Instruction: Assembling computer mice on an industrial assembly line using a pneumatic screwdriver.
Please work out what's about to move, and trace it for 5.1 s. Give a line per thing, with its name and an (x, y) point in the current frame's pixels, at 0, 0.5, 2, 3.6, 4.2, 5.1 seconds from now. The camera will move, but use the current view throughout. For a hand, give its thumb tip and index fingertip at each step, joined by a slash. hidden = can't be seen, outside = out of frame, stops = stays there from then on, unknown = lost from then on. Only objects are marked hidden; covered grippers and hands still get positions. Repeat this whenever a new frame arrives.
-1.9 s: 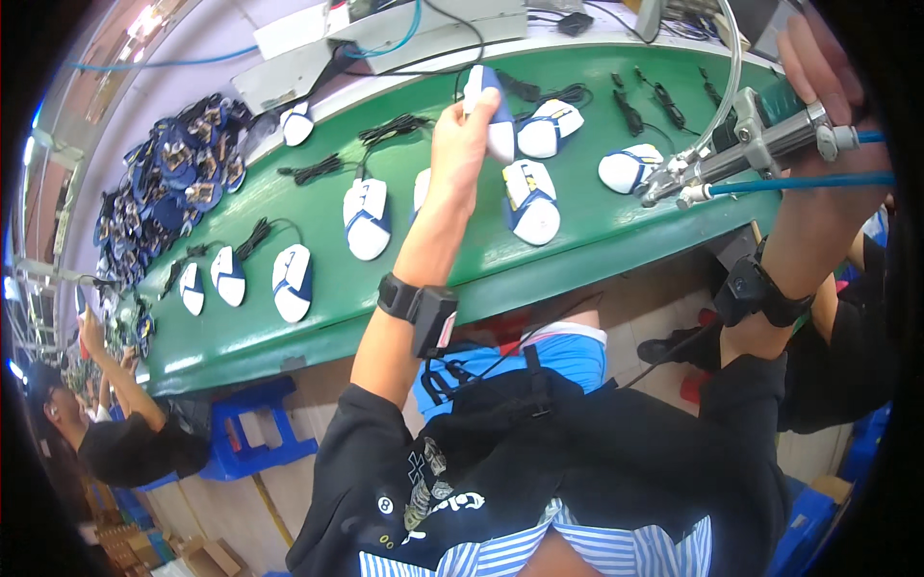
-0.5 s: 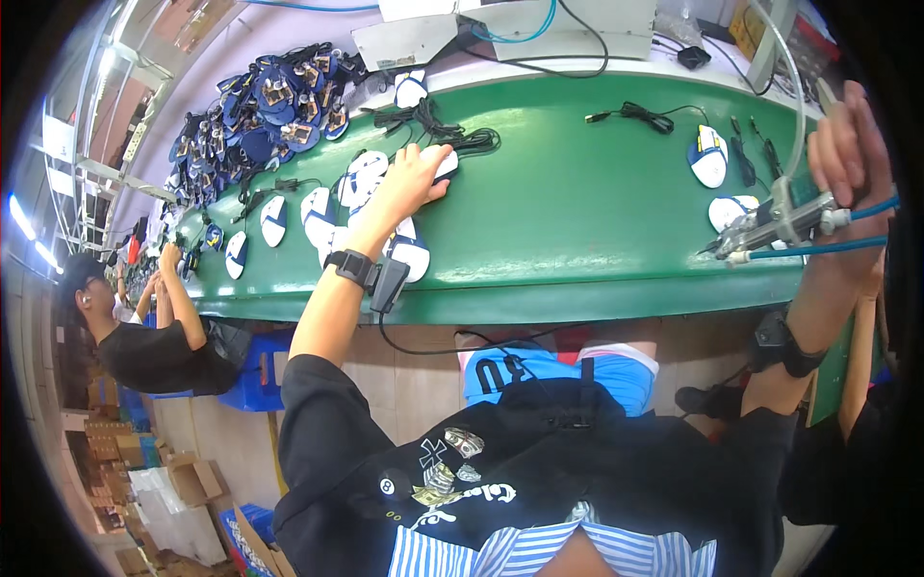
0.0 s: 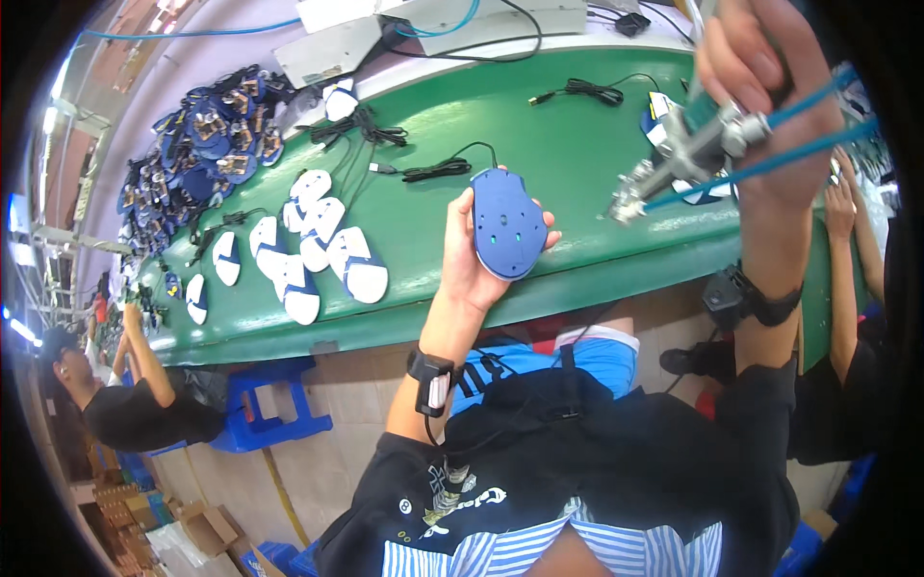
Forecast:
pneumatic screwdriver with blue hoses: (705, 137) (454, 112) (483, 135) (490, 201) (561, 183) (566, 236)
left hand: (458, 185)/(508, 170) (453, 193)/(488, 180) (467, 196)/(512, 197) (468, 205)/(515, 205) (468, 209)/(512, 202) (477, 201)/(514, 193)
right hand: outside/(754, 14) outside/(469, 34) outside/(478, 32) (480, 64)/(489, 76) (634, 21)/(570, 1) (581, 137)/(600, 144)

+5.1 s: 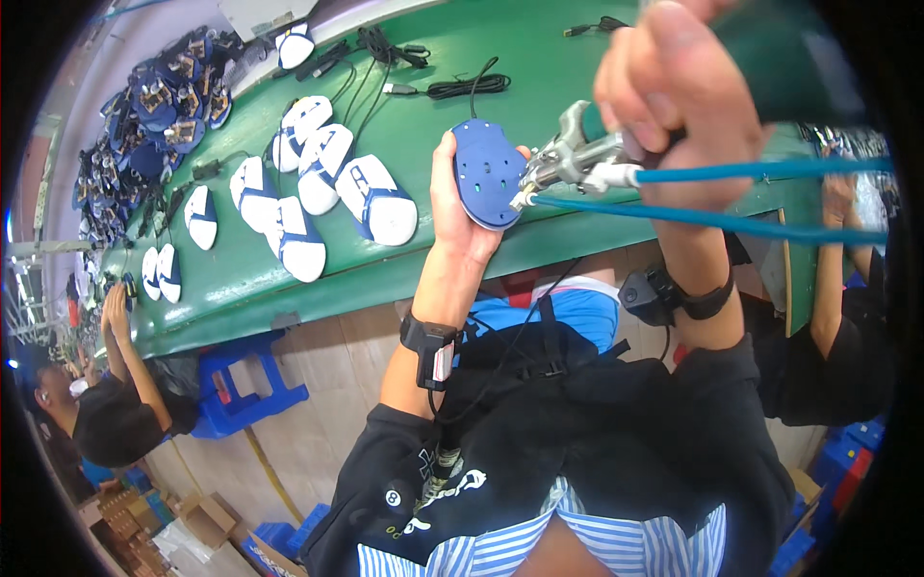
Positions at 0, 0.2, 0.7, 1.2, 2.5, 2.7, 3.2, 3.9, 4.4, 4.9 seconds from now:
pneumatic screwdriver with blue hoses: (606, 151) (650, 106) (542, 196) (743, 225) outside outside outside (427, 5) (572, 30) (507, 172)
white and blue wired mouse: (489, 175) (487, 179) (484, 186) (523, 185) (566, 80) stops
white and blue wired mouse: (377, 199) (377, 199) (377, 199) (377, 199) (468, 182) (457, 184) (473, 189) (475, 191) (498, 207) (500, 223)
left hand: (441, 138)/(488, 124) (441, 137)/(490, 128) (438, 146)/(483, 146) (474, 127)/(517, 133) (412, 149)/(465, 126) (408, 147)/(460, 127) (425, 150)/(479, 136) (423, 149)/(478, 131) (449, 165)/(498, 145) (441, 176)/(515, 167)

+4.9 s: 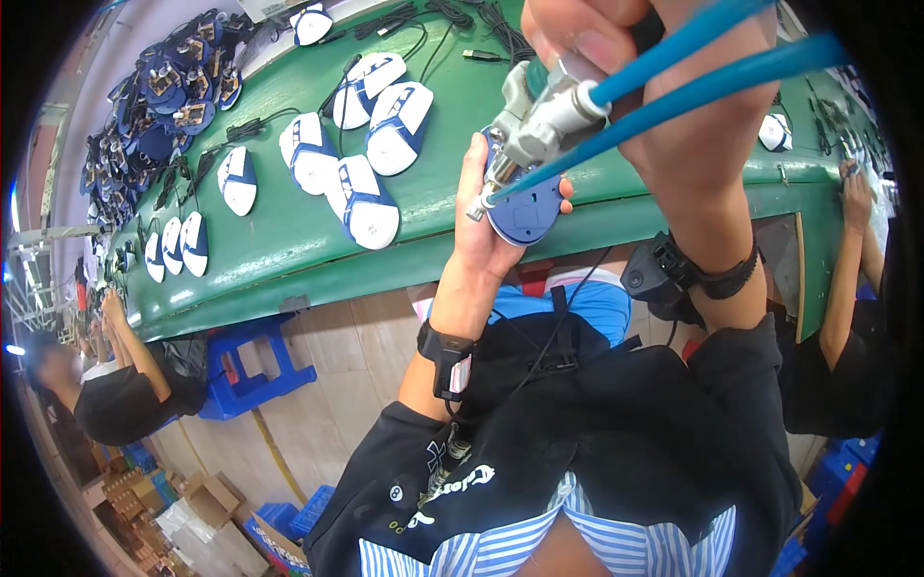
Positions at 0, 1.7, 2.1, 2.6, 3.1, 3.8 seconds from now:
pneumatic screwdriver with blue hoses: (556, 113) (720, 224) (629, 253) (796, 213) (874, 233) (860, 340)
white and blue wired mouse: (523, 190) (506, 174) (500, 174) (514, 161) (643, 89) (643, 89)
white and blue wired mouse: (399, 127) (399, 127) (399, 127) (399, 127) (450, 91) (342, 101)
left hand: (465, 139)/(540, 136) (476, 142)/(523, 139) (470, 148)/(517, 143) (517, 118)/(556, 120) (503, 112)/(464, 54) (355, 197)/(334, 118)

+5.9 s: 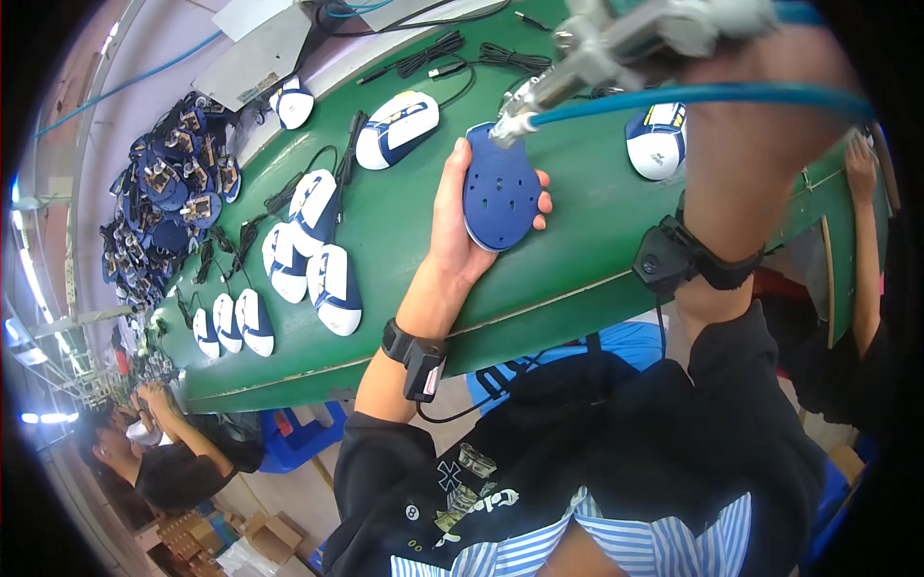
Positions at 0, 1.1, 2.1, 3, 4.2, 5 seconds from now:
pneumatic screwdriver with blue hoses: (614, 43) (581, 103) (503, 167) (477, 256) (420, 212) hidden
white and blue wired mouse: (500, 188) (479, 180) (466, 187) (460, 179) (454, 190) (553, 128)
left hand: (448, 142)/(509, 137) (425, 147)/(483, 136) (411, 156)/(475, 143) (396, 168)/(450, 155) (386, 178)/(440, 160) (594, 150)/(518, 71)

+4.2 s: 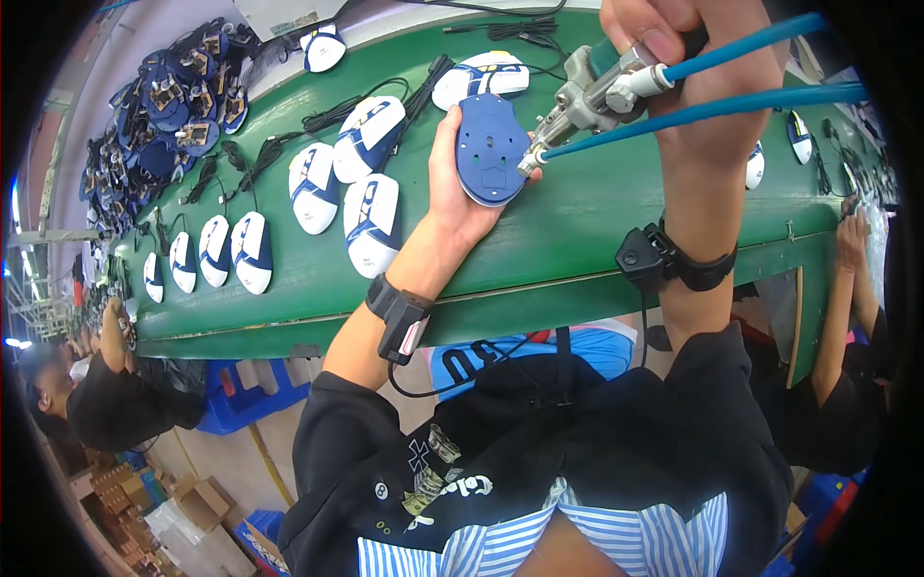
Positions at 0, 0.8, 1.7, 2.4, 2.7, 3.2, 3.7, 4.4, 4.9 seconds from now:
pneumatic screwdriver with blue hoses: (606, 87) hidden hidden (765, 6) (759, 22) hidden (765, 6) hidden hidden
white and blue wired mouse: (491, 150) (621, 116) (691, 145) stops
white and blue wired mouse: (481, 79) (481, 79) (575, 115) (565, 130) (567, 139) (566, 138) (574, 136) (572, 143) (567, 145)
left hand: (450, 106)/(504, 108) (659, 134)/(607, 52) (559, 56)/(619, 84) (540, 71)/(595, 101) (545, 78)/(599, 106) (538, 82)/(594, 106) (551, 76)/(605, 105) (545, 87)/(604, 110) (541, 89)/(596, 114)

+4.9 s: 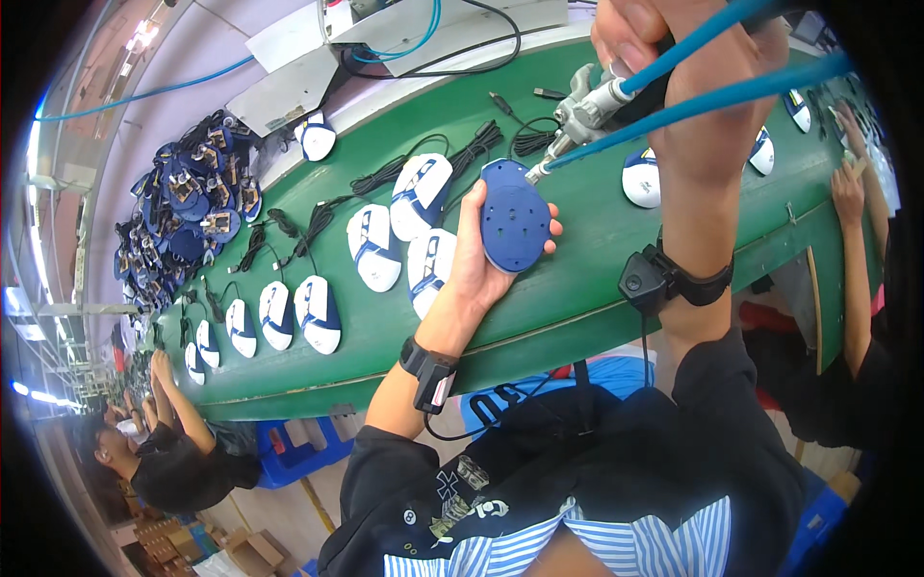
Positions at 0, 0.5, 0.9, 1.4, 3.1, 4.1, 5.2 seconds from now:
pneumatic screwdriver with blue hoses: (599, 104) (576, 107) (538, 102) (724, 119) (674, 295) (691, 368) (706, 527)
white and blue wired mouse: (514, 216) (524, 214) (517, 212) (526, 267) (501, 371) (485, 393) (557, 331)
left hand: (475, 181)/(530, 185) (484, 180)/(538, 186) (481, 175)/(537, 182) (494, 199)/(546, 202) (500, 270)/(551, 258) (496, 275)/(543, 268) (596, 239)/(557, 194)

